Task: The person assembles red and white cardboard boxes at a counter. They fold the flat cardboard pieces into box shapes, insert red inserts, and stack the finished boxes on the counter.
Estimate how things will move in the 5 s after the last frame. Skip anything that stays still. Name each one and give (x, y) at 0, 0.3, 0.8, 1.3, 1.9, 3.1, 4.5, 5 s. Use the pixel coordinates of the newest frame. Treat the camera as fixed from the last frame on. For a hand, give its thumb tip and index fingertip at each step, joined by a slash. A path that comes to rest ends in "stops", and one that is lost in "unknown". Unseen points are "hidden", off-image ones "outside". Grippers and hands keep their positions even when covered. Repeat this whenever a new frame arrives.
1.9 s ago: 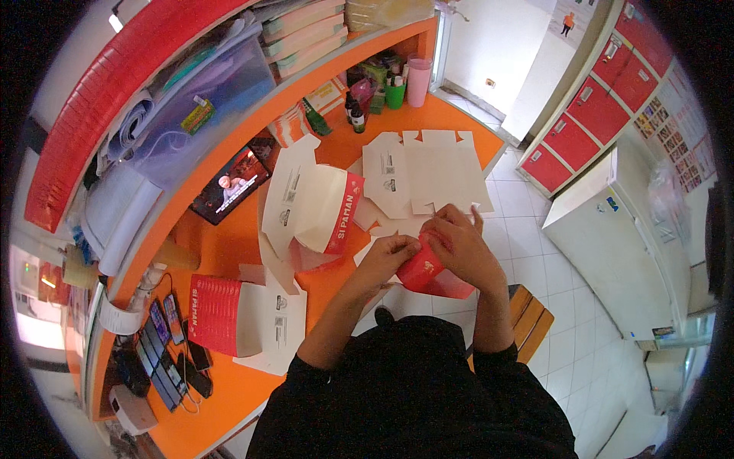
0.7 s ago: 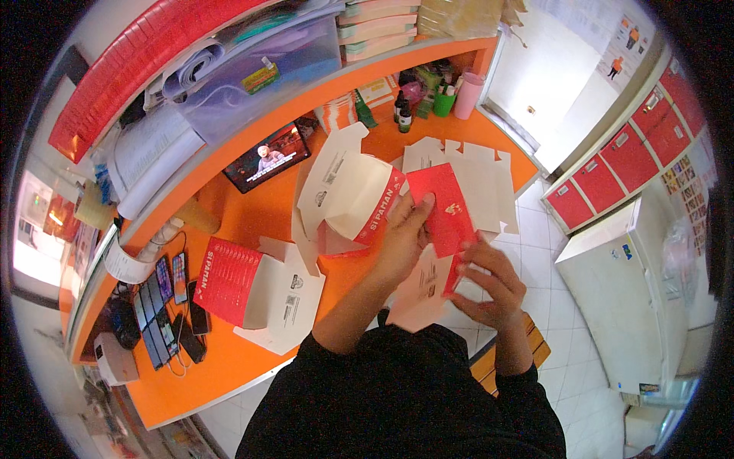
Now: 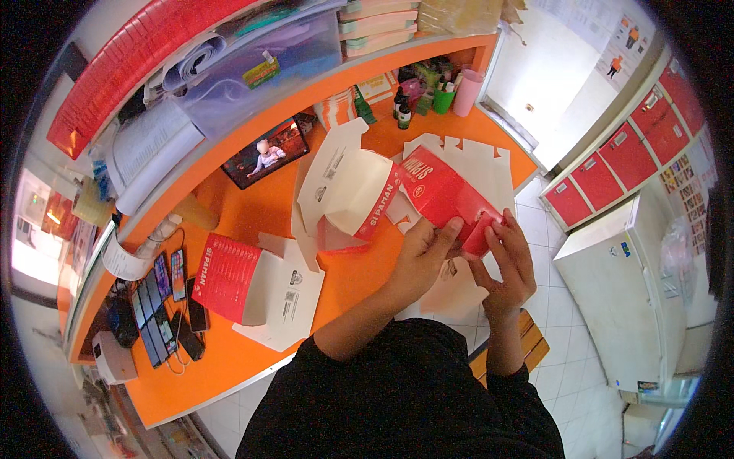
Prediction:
red and white cardboard box: (445, 212) (441, 220) (467, 177) (358, 155) (350, 177) (358, 173) stops
red and white cardboard box: (479, 172) (479, 172) (479, 172) (479, 172) (462, 172) (480, 197) (470, 173) (456, 219)
left hand: (452, 217)/(460, 211) (439, 204)/(452, 211) (495, 252)/(500, 235) (354, 224)/(352, 200) (366, 241)/(357, 216) (469, 205)/(480, 206) (469, 235)/(472, 229) (434, 233)/(436, 230)
right hand: (465, 251)/(483, 226) (458, 274)/(465, 254) (486, 277)/(507, 254) (483, 192)/(513, 196) (507, 196)/(514, 191) (484, 271)/(494, 245) (507, 233)/(502, 210) (463, 212)/(467, 205)

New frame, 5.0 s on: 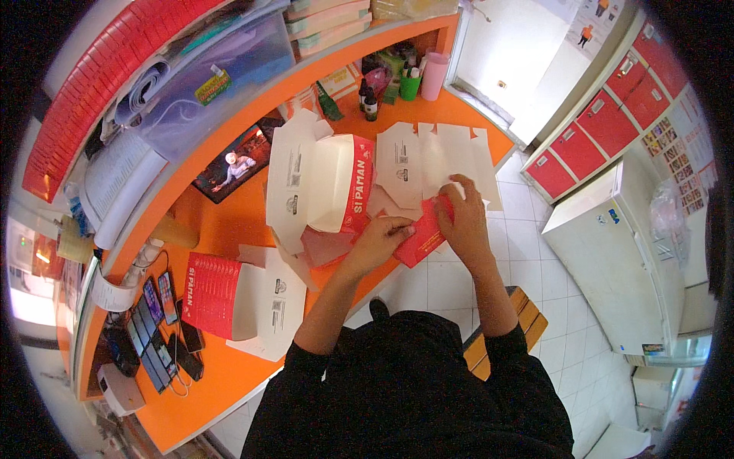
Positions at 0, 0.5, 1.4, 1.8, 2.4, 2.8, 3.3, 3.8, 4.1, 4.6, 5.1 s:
red and white cardboard box: (424, 224) (432, 211) (438, 230) (434, 235) (433, 237) (431, 232) (448, 197) (420, 209) (412, 199) (436, 187) (305, 128)
left hand: (413, 230)/(415, 226) (428, 224)/(423, 201) (425, 237)/(417, 243) (421, 223)/(424, 223) (427, 227)/(428, 227) (435, 245)/(428, 226) (418, 192)/(431, 189) (405, 184)/(403, 162) (419, 198)/(426, 186) (463, 220)/(468, 218) (315, 199)/(328, 180)
right hand: (440, 204)/(444, 197) (447, 208)/(446, 200) (487, 180)/(476, 176) (442, 207)/(449, 191) (441, 216)/(439, 208) (446, 211)/(439, 204) (462, 220)/(465, 205) (441, 263)/(455, 255) (441, 236)/(446, 214) (461, 233)/(472, 230) (478, 167)/(494, 161)

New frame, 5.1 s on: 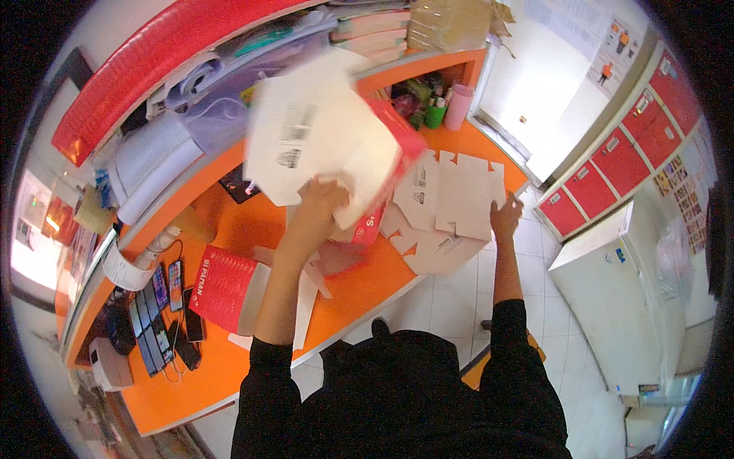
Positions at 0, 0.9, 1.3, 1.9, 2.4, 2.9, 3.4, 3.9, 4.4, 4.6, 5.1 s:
red and white cardboard box: (335, 143) (433, 163) stops
red and white cardboard box: (456, 195) (495, 183) (462, 231) (471, 210) (454, 232) (436, 242) (479, 221) (455, 269) (452, 274) stops
left hand: (336, 211)/(350, 195) (419, 210)/(395, 183) (472, 222)/(477, 221) (476, 242)/(487, 242) (441, 251)/(440, 246) (424, 244)/(426, 242) (443, 279)/(403, 213) (441, 304)/(437, 292) (443, 282)/(443, 284) (447, 278)/(447, 283) (449, 275)/(450, 279)
right hand: (491, 199)/(506, 194) (512, 238)/(517, 234) (478, 286)/(480, 270) (483, 260)/(500, 234) (485, 234)/(481, 213) (445, 237)/(443, 225) (535, 226)/(522, 215) (539, 246)/(536, 238) (509, 262)/(502, 255) (480, 268)/(490, 257) (482, 256)/(486, 249)

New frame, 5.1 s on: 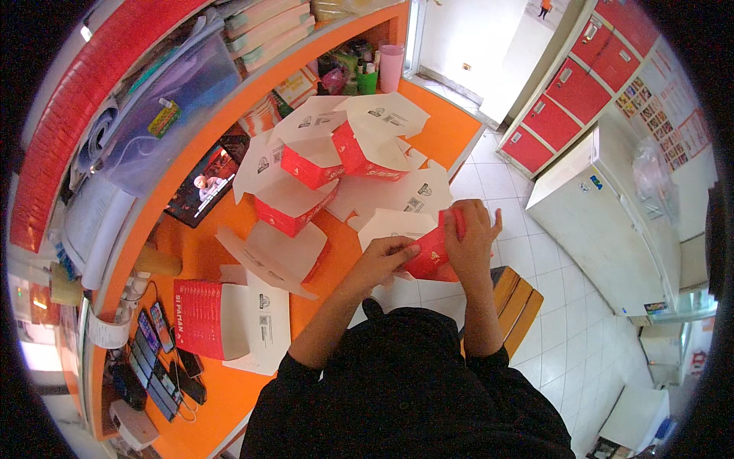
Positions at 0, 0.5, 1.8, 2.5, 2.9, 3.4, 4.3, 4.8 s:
red and white cardboard box: (419, 243) (417, 247) (366, 216) (273, 249) (288, 354) (274, 315) (271, 312) (272, 319)
left hand: (417, 246)/(419, 249) (426, 251)/(423, 247) (356, 208)/(372, 200) (280, 338)/(221, 315) (269, 379)/(248, 371) (265, 347)/(254, 353) (265, 355)/(238, 355) (267, 356)/(247, 350)
right hand: (446, 218)/(449, 210) (430, 237)/(427, 228) (403, 256)/(403, 242) (351, 264)/(364, 188) (310, 330)/(273, 301) (281, 281)/(258, 264) (266, 277)/(248, 264) (261, 280)/(243, 268)

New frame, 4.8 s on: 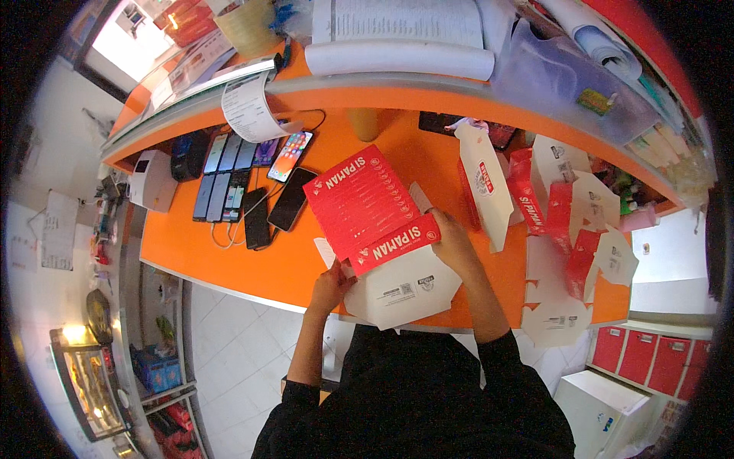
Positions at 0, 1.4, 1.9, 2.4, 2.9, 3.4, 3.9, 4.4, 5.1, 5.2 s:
red and white cardboard box: (399, 266) (406, 271) (400, 267) (404, 261) (397, 261) (394, 259) (388, 264) (378, 258) stops
left hand: (354, 279)/(342, 256) (385, 204)/(386, 178) unknown
right hand: (431, 235)/(431, 211) (422, 245)/(420, 220) (420, 238)/(422, 215) (421, 242)/(415, 218) (418, 246)/(420, 230) (415, 240)/(420, 228) (418, 244)/(417, 224) (420, 249)/(417, 209) (417, 241)/(405, 215) (417, 240)/(405, 213)

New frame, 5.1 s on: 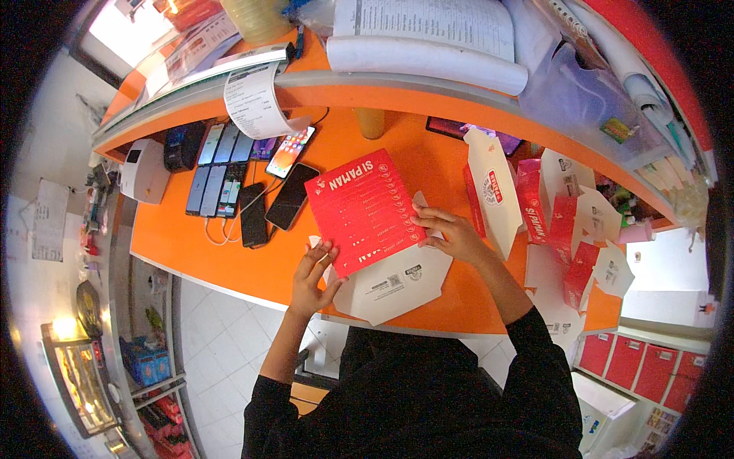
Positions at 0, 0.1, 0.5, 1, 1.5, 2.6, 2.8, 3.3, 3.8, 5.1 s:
red and white cardboard box: (388, 266) (387, 266) (387, 265) (428, 292) (428, 292) (428, 292) (428, 292) (428, 292) hidden hidden
red and white cardboard box: (492, 192) (492, 192) (492, 192) (492, 192) (468, 235) (475, 260) (460, 280) (438, 286) (406, 257) (402, 263)
left hand: (346, 280)/(336, 248) (345, 279)/(335, 249) (354, 276)/(325, 242) (346, 273)/(316, 241) (370, 271)/(352, 243) (381, 289)/(346, 252) (413, 313)/(386, 269) (415, 297)/(407, 267) (356, 236)/(352, 215) (372, 219)/(370, 194)
right hand: (422, 245)/(411, 219) (421, 245)/(411, 218) (416, 248)/(412, 215) (492, 230)/(522, 213) (478, 285)/(458, 290) (470, 266)/(480, 245) (487, 263)/(476, 246) (465, 243)/(469, 220) (431, 220)/(423, 202) (423, 230)/(415, 214)

